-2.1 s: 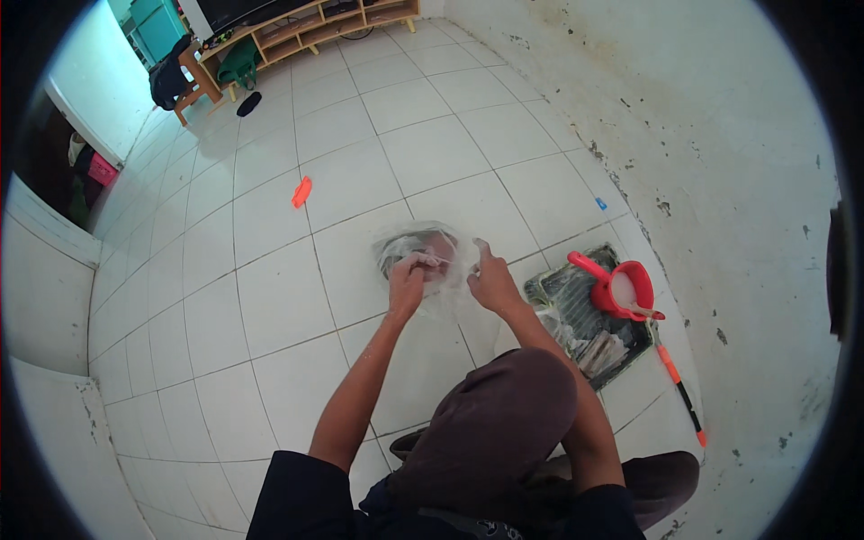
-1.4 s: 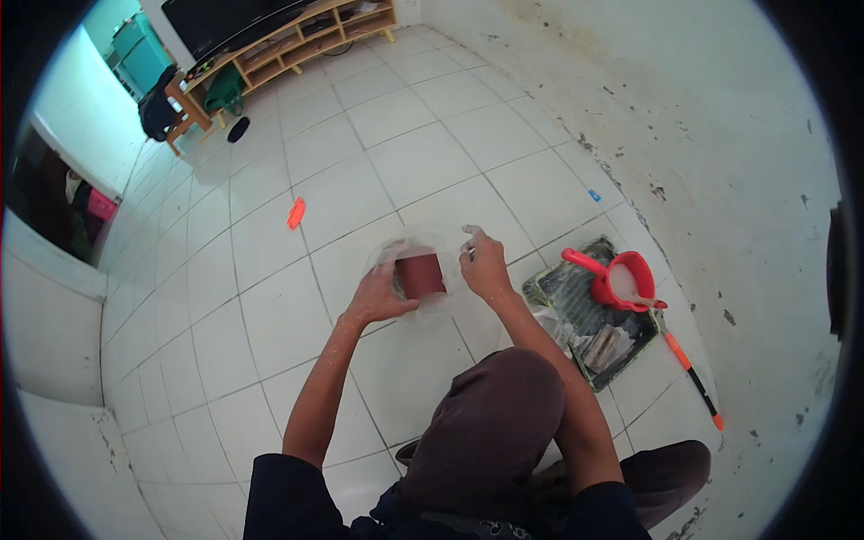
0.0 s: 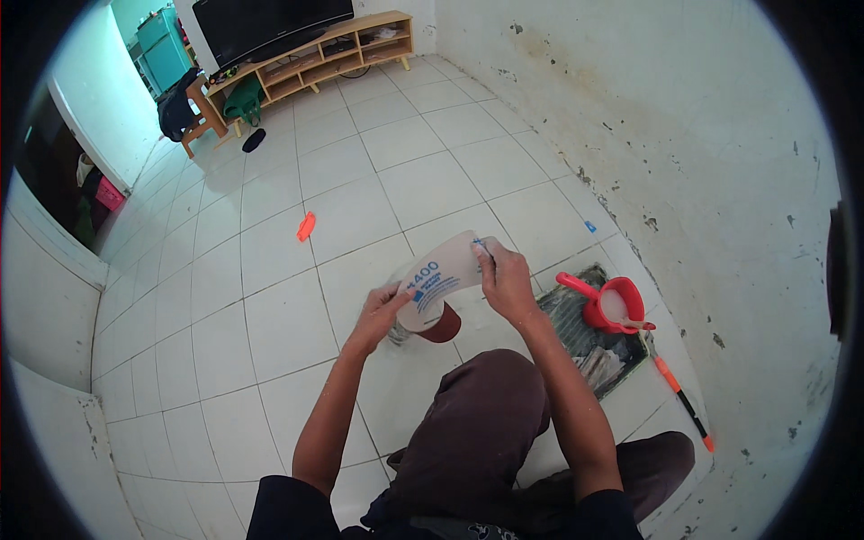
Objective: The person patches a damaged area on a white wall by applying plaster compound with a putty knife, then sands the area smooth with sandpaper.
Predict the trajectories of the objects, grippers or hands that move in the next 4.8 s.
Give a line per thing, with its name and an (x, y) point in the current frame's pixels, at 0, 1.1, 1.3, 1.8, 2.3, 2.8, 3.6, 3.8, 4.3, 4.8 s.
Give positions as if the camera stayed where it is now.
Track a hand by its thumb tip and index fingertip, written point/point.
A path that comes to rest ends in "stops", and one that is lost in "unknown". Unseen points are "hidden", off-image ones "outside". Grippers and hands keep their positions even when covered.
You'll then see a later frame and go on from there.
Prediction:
long red-brown sandpaper strip: (432, 290) (434, 302) (439, 301) (449, 303) (445, 320) (442, 324) (444, 309) (436, 310) (432, 320) (445, 312)
left hand: (408, 286)/(417, 287) (441, 267)/(439, 266) (445, 268)/(442, 268) (435, 278)/(450, 270) (440, 275)/(439, 277) (430, 289)/(441, 282) (448, 275)/(447, 274) (440, 271)/(443, 267) (431, 300)/(439, 290) (428, 309)/(442, 288)
right hand: (481, 249)/(482, 250) (460, 263)/(459, 266) (468, 258)/(469, 260) (466, 263)/(467, 261) (458, 275)/(459, 271) (459, 277)/(457, 280) (467, 275)/(468, 271) (466, 271)/(464, 268) (461, 292)/(462, 284) (457, 293)/(453, 290)

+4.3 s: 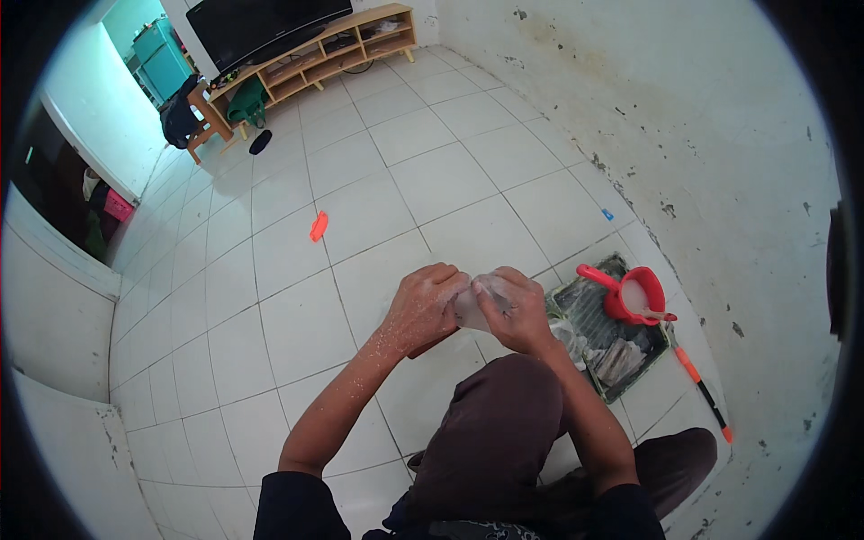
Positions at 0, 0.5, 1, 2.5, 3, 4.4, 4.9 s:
long red-brown sandpaper strip: (452, 320) (457, 315) (449, 302) (424, 283) (420, 353) stops
small red-brown sandpaper piece: hidden hidden (482, 302) (517, 243) (581, 212) (583, 318) (607, 323)
left hand: (450, 299)/(459, 288) (447, 308)/(461, 287) (456, 286)/(454, 274) (415, 238)/(412, 241) (434, 285)/(430, 281) (577, 303)/(570, 313) (599, 321)/(594, 327)
right hand: (481, 289)/(481, 281) (477, 291)/(472, 287) (478, 281)/(477, 278) (507, 244)/(502, 243) (591, 206)/(588, 203) (604, 333)/(595, 342) (611, 330)/(616, 331)

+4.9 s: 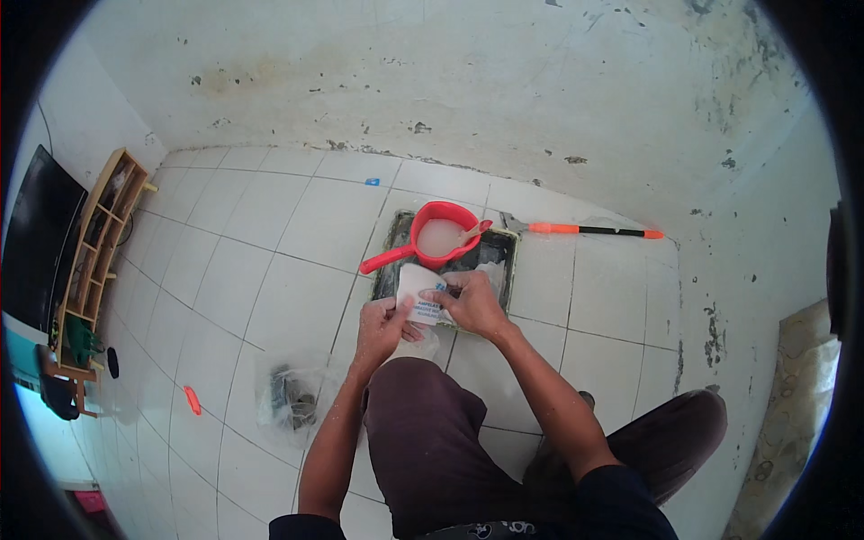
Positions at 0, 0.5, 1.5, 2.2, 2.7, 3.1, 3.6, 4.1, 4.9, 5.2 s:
small red-brown sandpaper piece: (423, 294) (466, 233) (543, 131) (588, 167) (620, 175) (667, 181) (694, 223) (803, 251) (833, 269) hidden
left hand: (412, 301)/(416, 306) (446, 224)/(451, 226) (551, 151)/(540, 131) (600, 195)/(583, 167) (630, 190)/(614, 177) (670, 86)/(659, 79) unknown
right hand: (431, 297)/(439, 291) (483, 223)/(476, 209) (545, 177)/(548, 133) (585, 178)/(596, 140) (618, 177)/(601, 167) (675, 180)/(658, 187) (706, 215)/(684, 227) (811, 242)/(797, 265) unknown

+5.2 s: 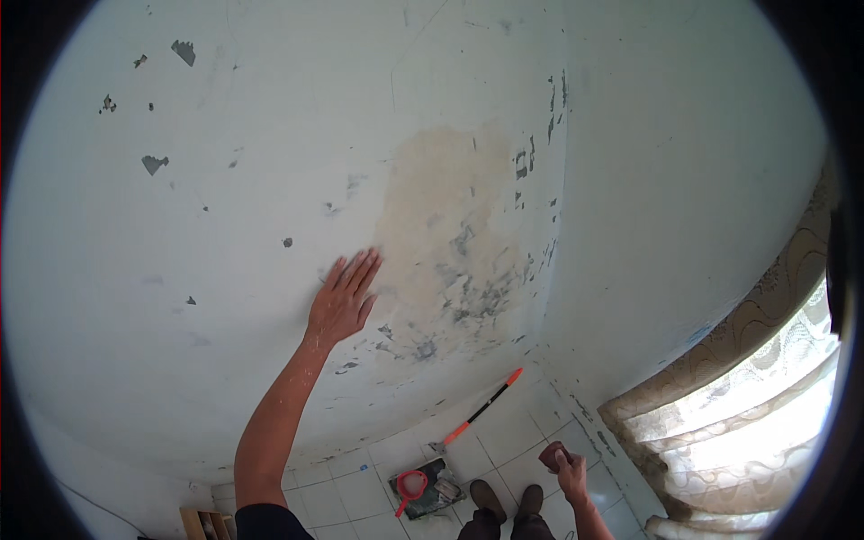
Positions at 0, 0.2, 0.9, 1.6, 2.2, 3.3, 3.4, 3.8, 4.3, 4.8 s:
small red-brown sandpaper piece: (553, 456) (555, 456) (510, 284) (436, 151) (463, 292) (480, 369) (482, 371) (489, 359) (522, 375) (543, 398)
left hand: (378, 287)/(380, 248) (402, 235)/(407, 189) (257, 209)/(257, 156) (284, 202)/(273, 155) (276, 203)/(268, 159) (472, 370)/(462, 355) (475, 372)/(467, 357) (494, 379)/(480, 362) (405, 243)/(403, 195) unknown
right hand: (557, 453)/(554, 466) (560, 450)/(553, 461) (511, 294)/(519, 268) (447, 164)/(469, 136) (495, 292)/(473, 275) (482, 404)/(489, 359) (486, 405)/(493, 361) (488, 387)/(500, 349) (519, 382)/(523, 370) (537, 402)/(542, 395)

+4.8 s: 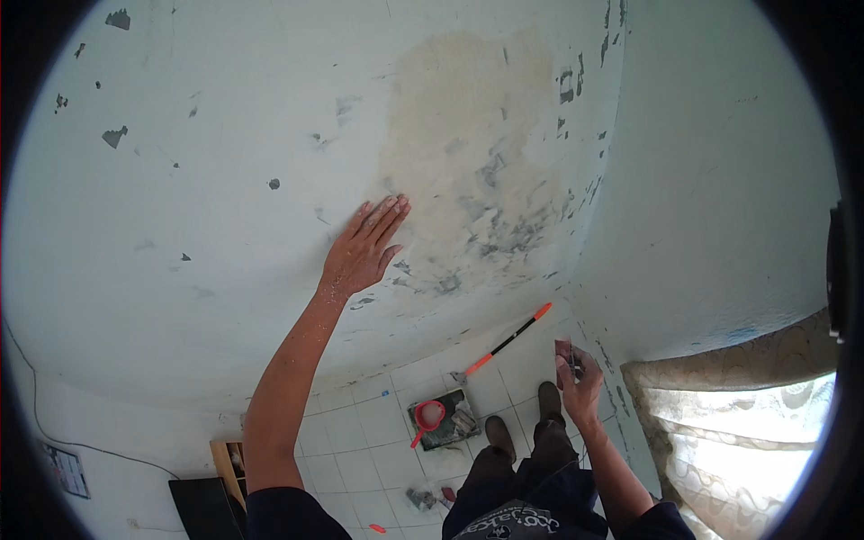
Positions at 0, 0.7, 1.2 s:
small red-brown sandpaper piece: (567, 358) (465, 288) (380, 199)
right hand: (560, 361)/(566, 353) (463, 292)/(473, 276) (380, 203)/(392, 193)

